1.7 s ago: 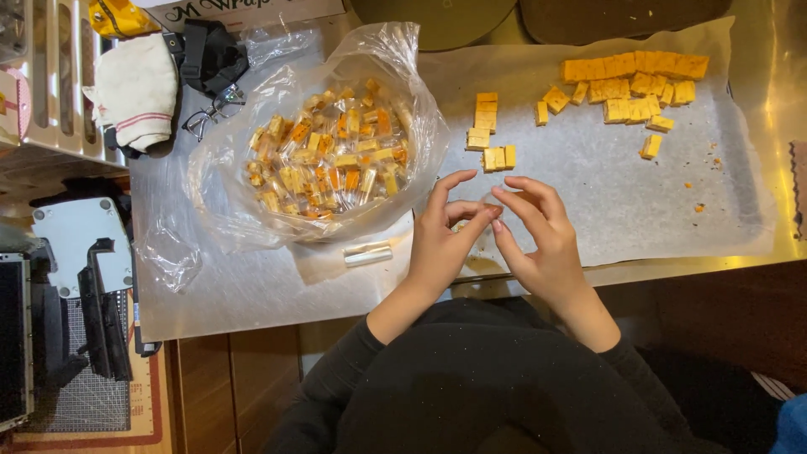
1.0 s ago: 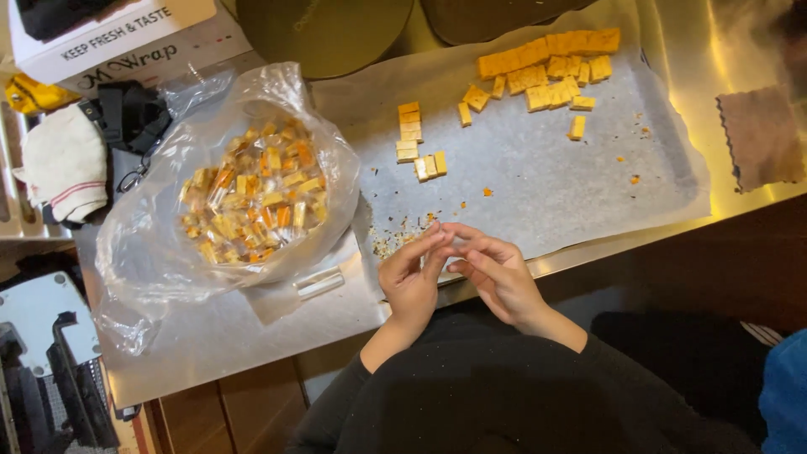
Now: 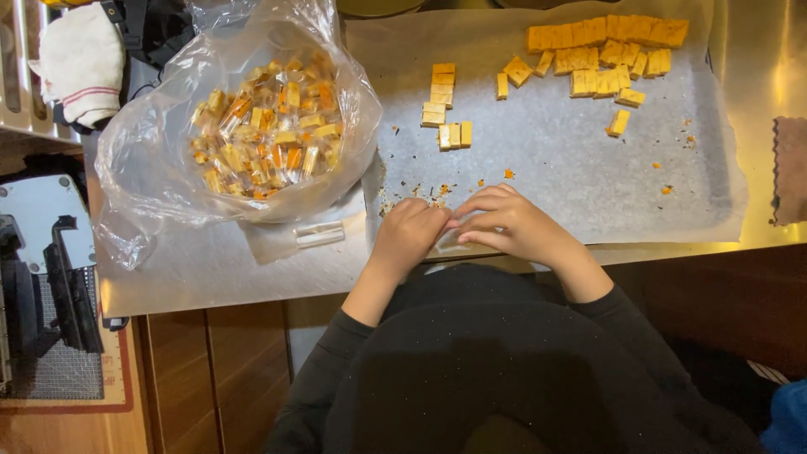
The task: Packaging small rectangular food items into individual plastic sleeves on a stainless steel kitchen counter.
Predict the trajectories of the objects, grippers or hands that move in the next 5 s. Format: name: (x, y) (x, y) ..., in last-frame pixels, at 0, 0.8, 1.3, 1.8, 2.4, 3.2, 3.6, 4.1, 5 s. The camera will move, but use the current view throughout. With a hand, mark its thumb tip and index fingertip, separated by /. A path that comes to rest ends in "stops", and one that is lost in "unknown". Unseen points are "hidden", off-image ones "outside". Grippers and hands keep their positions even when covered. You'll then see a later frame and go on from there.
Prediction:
yellow rectangular food piece: (502, 86) (495, 86) (484, 92) (494, 194) (490, 207) (486, 227) (472, 210) (450, 205) hidden
clear plastic sleeve: (449, 235) (438, 213) (436, 206) (459, 210) (459, 214) (469, 235) (461, 219) (442, 207) hidden
left hand: (454, 219)/(447, 217) (432, 218)/(422, 217) (431, 211)/(423, 214) (458, 219)/(441, 216) (448, 218)/(443, 221) (468, 233)/(451, 232) (462, 224)/(454, 219) (453, 214)/(433, 210) (325, 244)/(325, 227)
right hand: (455, 241)/(458, 237) (486, 105)/(505, 98) (483, 102)/(494, 95) (508, 190)/(504, 177) (503, 218)/(497, 206) (506, 230)/(490, 218) (480, 220)/(473, 189) (462, 221)/(456, 203) (527, 188)/(519, 171)

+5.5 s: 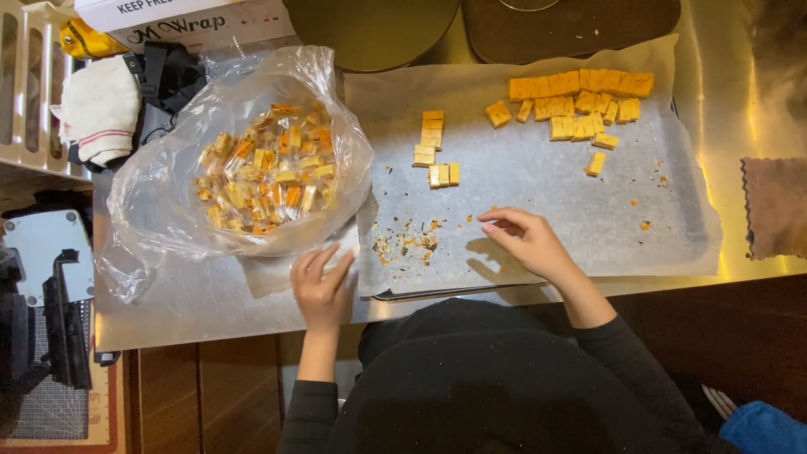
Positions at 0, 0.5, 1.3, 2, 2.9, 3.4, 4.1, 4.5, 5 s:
yellow rectangular food piece: (595, 164) (595, 164) (595, 164) (595, 164) (599, 163) (547, 198) (500, 230) (492, 242) (496, 245)
clear plastic sleeve: (338, 259) (441, 221) (459, 238) (462, 246) (471, 230) (485, 226) (471, 241) (471, 250) (473, 252)
left hand: (351, 261)/(354, 257) (434, 229)/(402, 184) (458, 243)/(453, 228) (455, 252)/(460, 241) (461, 232)/(457, 232) (472, 232)/(460, 232) (461, 250)/(452, 249) (463, 257)/(451, 253) (467, 265)/(462, 265)
right hand: (485, 230)/(478, 216) (465, 238)/(469, 210) (473, 233)/(459, 233) (463, 248)/(455, 247) (582, 168)/(610, 161) (557, 199)/(559, 184) (511, 240)/(504, 228) (510, 247)/(494, 237) (507, 258)/(508, 225)

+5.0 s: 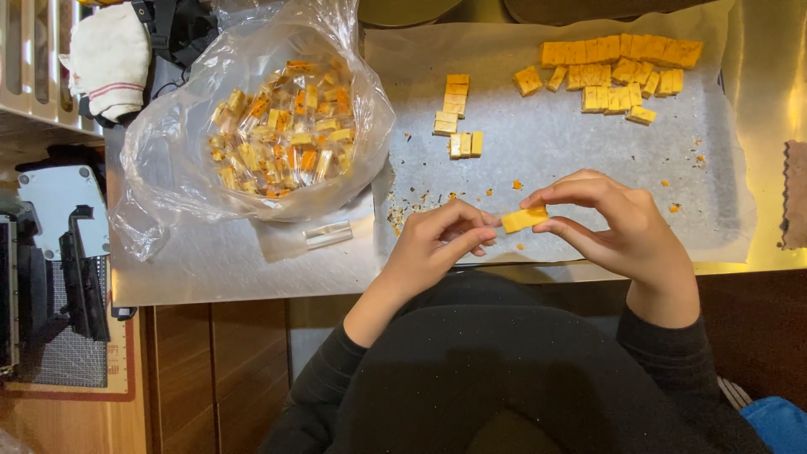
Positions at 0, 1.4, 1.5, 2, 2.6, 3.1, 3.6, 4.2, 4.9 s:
yellow rectangular food piece: (523, 218) (284, 63) (279, 69) hidden hidden hidden hidden hidden hidden
yellow rectangular food piece: (642, 115) (642, 115) (647, 116) (679, 108) (679, 97) (667, 101) (671, 102) stops
clear plastic sleeve: (498, 224) (266, 93) (259, 93) hidden hidden hidden hidden hidden hidden
square yellow food piece: (528, 79) (528, 79) (528, 79) (528, 79) (528, 79) (528, 79) (528, 79) (528, 79) (548, 78)
left hand: (491, 238)/(485, 238) (284, 114)/(277, 115) (256, 107)/(254, 109) (259, 150)/(251, 143) (336, 232)/(329, 223) (332, 232)/(323, 224) (331, 229)/(323, 221) (326, 231)/(319, 225) (323, 234)/(313, 228)
right hand: (535, 233)/(539, 197) (615, 126)/(632, 116) (630, 122)/(661, 114) (672, 106)/(684, 100) (665, 92)/(669, 83) (649, 104)/(652, 85) (657, 94)/(650, 71) (551, 100)/(551, 89) (552, 102)/(539, 84)

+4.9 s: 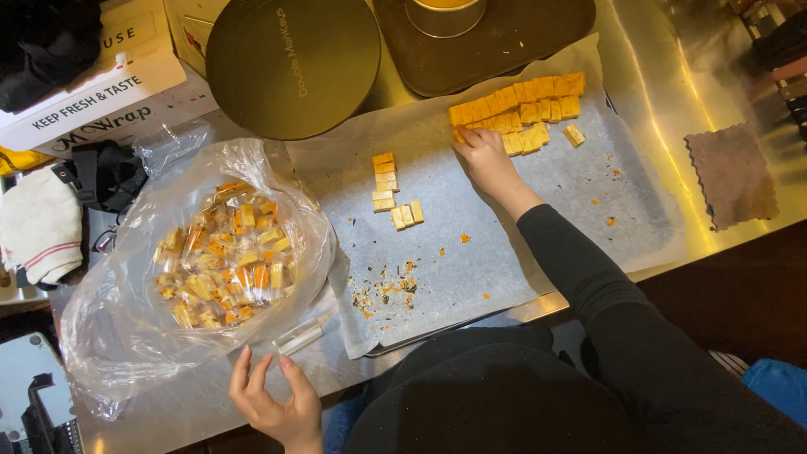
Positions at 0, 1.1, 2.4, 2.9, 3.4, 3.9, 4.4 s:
yellow rectangular food piece: (574, 135) hidden (420, 212) (435, 215) (429, 230) (403, 270) hidden
clear plastic sleeve: hidden hidden hidden hidden (289, 339) (324, 324) (368, 323)
left hand: (280, 359)/(267, 358) (276, 361)/(262, 359) (223, 325)/(221, 315) (299, 372)/(297, 355) (297, 350)/(298, 345) (318, 340)/(313, 337) (369, 334)/(352, 327)
right hand: (470, 154)/(453, 142) (542, 138)/(586, 109) (429, 214)/(429, 208) (436, 222)/(443, 213) (430, 241)/(428, 230) (365, 309)/(353, 293) (384, 325)/(378, 313)

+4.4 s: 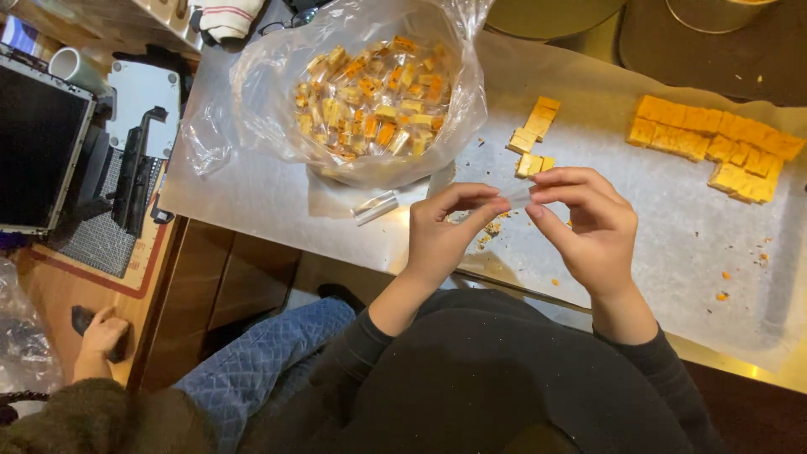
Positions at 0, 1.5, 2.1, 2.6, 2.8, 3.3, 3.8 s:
yellow rectangular food piece: hidden (575, 174) (593, 195) (569, 215) (571, 213) (566, 222) (522, 227)
clear plastic sleeve: (516, 197) (508, 208) (524, 212) (529, 218) (530, 222) stops
left hand: (508, 207)/(500, 191) (508, 216)/(489, 211) (519, 226)/(499, 221) (526, 233)/(507, 228) (525, 239)/(507, 226) (529, 236)/(522, 230) (542, 233)/(533, 234)
right hand: (528, 207)/(534, 192) (559, 188)/(581, 171) (598, 201)/(607, 176) (572, 224)/(584, 200) (578, 225)/(594, 200) (576, 232)/(578, 212) (546, 242)/(541, 231)

